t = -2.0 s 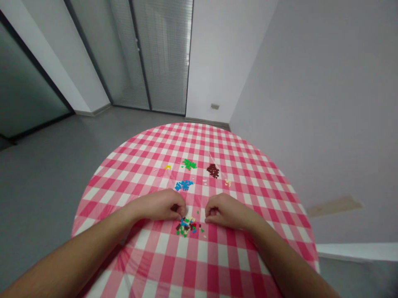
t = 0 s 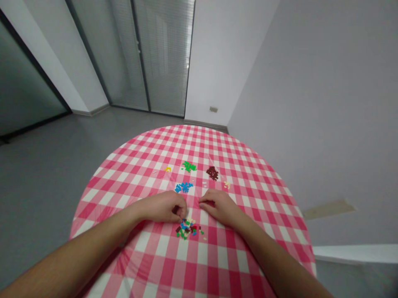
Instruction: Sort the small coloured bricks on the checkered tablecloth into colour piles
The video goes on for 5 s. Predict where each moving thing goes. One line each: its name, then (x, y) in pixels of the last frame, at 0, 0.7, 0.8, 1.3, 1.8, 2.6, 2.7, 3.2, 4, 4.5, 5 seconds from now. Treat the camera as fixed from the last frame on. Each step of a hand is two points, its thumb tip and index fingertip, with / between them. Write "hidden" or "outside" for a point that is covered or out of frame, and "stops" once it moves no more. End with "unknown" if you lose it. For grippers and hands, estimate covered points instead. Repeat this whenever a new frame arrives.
small green brick: (199, 204) (200, 208) (201, 208) (202, 206) (202, 206) (202, 206) (201, 205) (197, 186) (195, 172) hidden hidden
right hand: (201, 204)/(198, 205) (202, 207)/(199, 210) (203, 206)/(199, 209) (206, 203)/(201, 202) (206, 203)/(201, 205) (204, 208)/(201, 209) (203, 206)/(200, 208) (198, 185)/(199, 190) (196, 172)/(196, 176) (193, 183)/(191, 185) (198, 206)/(193, 210)

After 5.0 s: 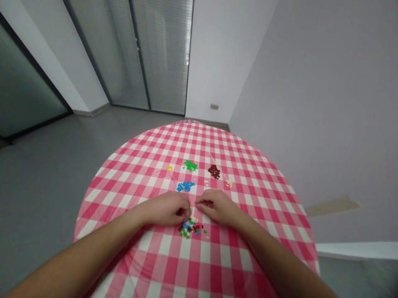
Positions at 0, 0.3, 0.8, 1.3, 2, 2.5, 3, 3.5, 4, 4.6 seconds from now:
small blue brick: (188, 216) (187, 194) (177, 181) hidden hidden hidden hidden hidden hidden hidden
small cream brick: hidden hidden (191, 218) (192, 219) (216, 191) (233, 184) hidden hidden hidden hidden
left hand: (182, 217)/(184, 225) (184, 196)/(185, 200) (173, 182)/(177, 183) (172, 184)/(176, 186) (175, 183)/(179, 186) stops
right hand: (200, 205)/(195, 209) (201, 201)/(195, 200) (197, 221)/(190, 219) (196, 222)/(190, 220) (218, 193)/(216, 194) (238, 183)/(237, 187) (227, 184)/(223, 186) (200, 218)/(194, 222) (203, 210)/(201, 215) (203, 212)/(199, 215)

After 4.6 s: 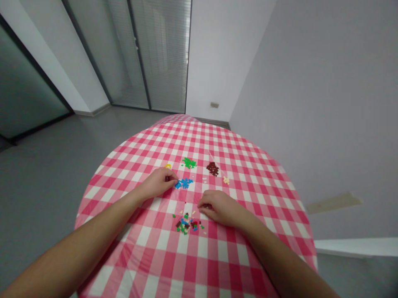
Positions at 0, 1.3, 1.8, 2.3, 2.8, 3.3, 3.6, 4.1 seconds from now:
small cream brick: (198, 208) (209, 199) stops
right hand: (201, 209)/(197, 211) (212, 200)/(209, 200) (214, 201)/(209, 199) (215, 203)/(211, 205) (203, 209)/(200, 212) (217, 199)/(213, 204) stops

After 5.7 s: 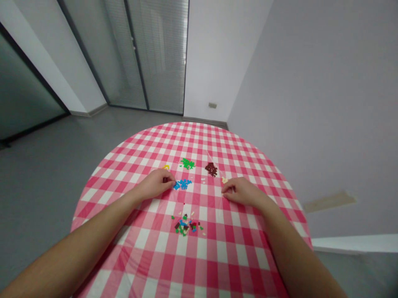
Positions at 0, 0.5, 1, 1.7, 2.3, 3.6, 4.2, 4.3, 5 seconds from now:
small cream brick: (223, 195) (227, 186) hidden hidden hidden hidden hidden hidden hidden
small cream brick: (192, 214) (192, 214) (192, 212) (209, 194) (223, 183) hidden hidden hidden hidden
small green brick: (172, 218) (172, 218) (172, 218) (172, 218) (172, 218) (172, 218) (172, 217) (172, 217) (178, 185)
left hand: (174, 182)/(174, 186) (174, 182)/(175, 185) (181, 201)/(182, 204) (184, 213)/(181, 220) (183, 198)/(185, 203) (184, 193)/(186, 195) (171, 220)/(170, 222) (170, 218)/(170, 223) (176, 186)/(178, 189)
right hand: (228, 194)/(223, 197) (231, 186)/(229, 188) (195, 212)/(190, 215) (213, 195)/(210, 198) (224, 185)/(222, 188) (226, 186)/(225, 192) (222, 185)/(220, 189) (212, 193)/(209, 196) (182, 220)/(184, 223)

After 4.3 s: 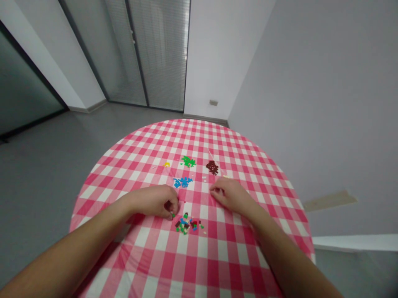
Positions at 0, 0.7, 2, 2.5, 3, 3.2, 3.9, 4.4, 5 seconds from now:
small green brick: (172, 215) (178, 183) (182, 171) (184, 165) hidden hidden hidden hidden hidden
small green brick: (186, 214) (184, 214) (198, 172) (196, 172) (194, 166) hidden hidden hidden hidden
small dark brown brick: hidden hidden (187, 213) (187, 213) (187, 213) (187, 213) (204, 183) (204, 184) hidden
tiny dark red brick: (184, 201) (184, 201) (184, 201) (184, 201) (184, 201) (184, 201) (184, 201) (185, 202) (194, 192)
left hand: (171, 216)/(170, 221) (177, 184)/(179, 187) (175, 175)/(181, 176) (177, 172)/(183, 165) (177, 174)/(182, 174) (179, 185)/(185, 191) (178, 190)/(182, 196) (185, 201)/(188, 205) (193, 191)/(193, 195)
right hand: (213, 191)/(210, 194) (183, 219)/(184, 221) (205, 181)/(200, 174) (202, 181)/(198, 173) (200, 175)/(197, 166) (196, 198)/(191, 198) (205, 185)/(202, 186) (206, 187)/(203, 189) (198, 216)/(197, 222)

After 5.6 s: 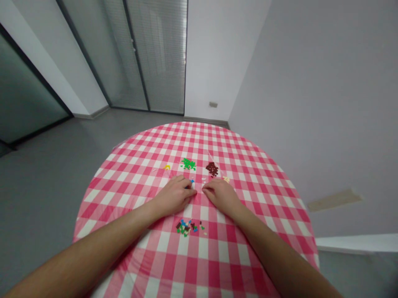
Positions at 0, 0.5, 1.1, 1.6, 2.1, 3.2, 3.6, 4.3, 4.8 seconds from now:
small dark brown brick: (200, 223) (200, 223) (199, 222) (213, 179) hidden hidden hidden hidden hidden
small blue brick: hidden (183, 221) (183, 221) (183, 221) (182, 221) (183, 204) (182, 191) hidden hidden
left hand: (193, 194)/(197, 195) (186, 191)/(194, 192) (185, 192)/(194, 193) (182, 191)/(190, 193) (182, 217)/(184, 221) (181, 205)/(182, 211) (178, 194)/(180, 198) (185, 218)/(185, 223) (184, 220)/(185, 226)
right hand: (204, 189)/(202, 192) (206, 198)/(200, 199) (202, 225)/(197, 228) (214, 183)/(214, 187) (202, 197)/(199, 198) (194, 198)/(194, 203) (194, 201)/(191, 203) (197, 234)/(192, 237) (197, 233)/(196, 237)

